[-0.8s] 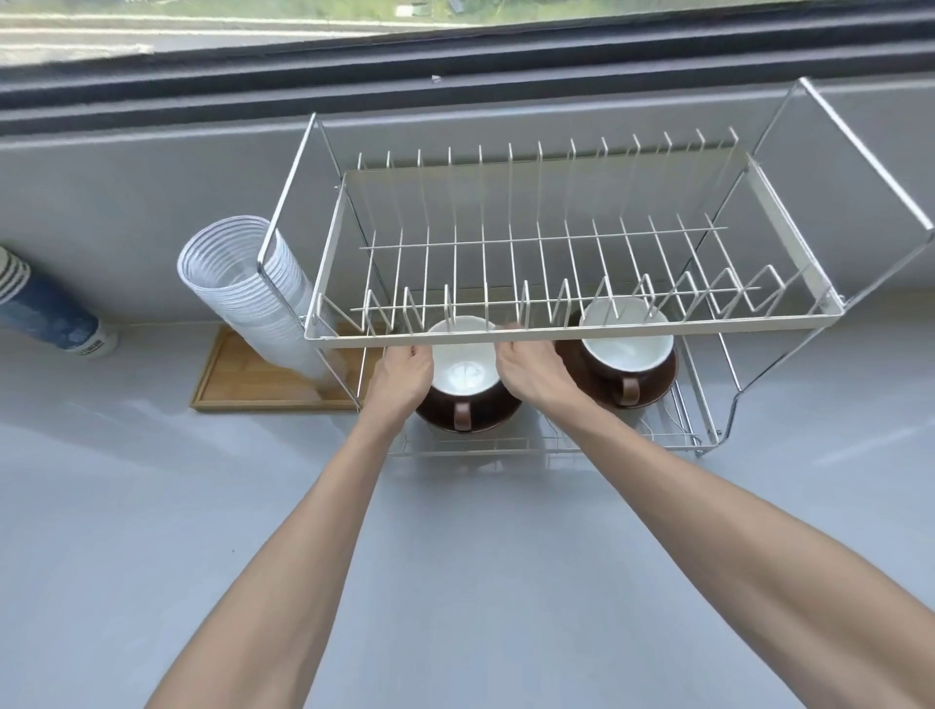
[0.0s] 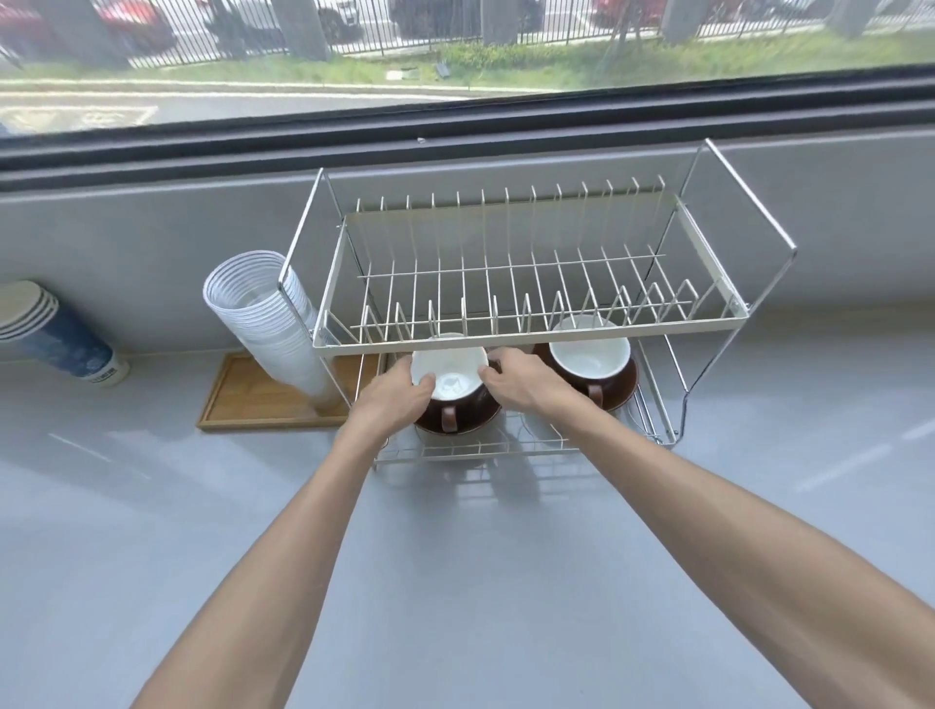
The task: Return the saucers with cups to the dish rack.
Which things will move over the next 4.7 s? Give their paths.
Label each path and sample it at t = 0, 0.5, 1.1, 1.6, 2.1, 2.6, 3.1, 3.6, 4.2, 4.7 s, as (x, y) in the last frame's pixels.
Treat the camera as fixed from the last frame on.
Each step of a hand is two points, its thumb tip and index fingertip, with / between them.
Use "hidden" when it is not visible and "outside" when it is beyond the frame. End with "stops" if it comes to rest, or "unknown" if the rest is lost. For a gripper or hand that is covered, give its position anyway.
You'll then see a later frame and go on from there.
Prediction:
left hand: (427, 373)/(414, 365) (477, 397)/(469, 375) (569, 372)/(548, 347) (557, 350)/(536, 365) (561, 355)/(545, 355) (553, 376)/(543, 367) (462, 371)/(464, 354) (411, 367)/(403, 362) (417, 375)/(413, 368) (424, 387)/(412, 376)
right hand: (482, 364)/(488, 382) (539, 399)/(544, 392) (618, 362)/(629, 338) (614, 341)/(620, 354) (632, 347)/(624, 359) (608, 352)/(622, 351) (514, 365)/(524, 350) (483, 361)/(496, 355) (491, 362)/(488, 359) (494, 367)/(493, 366)

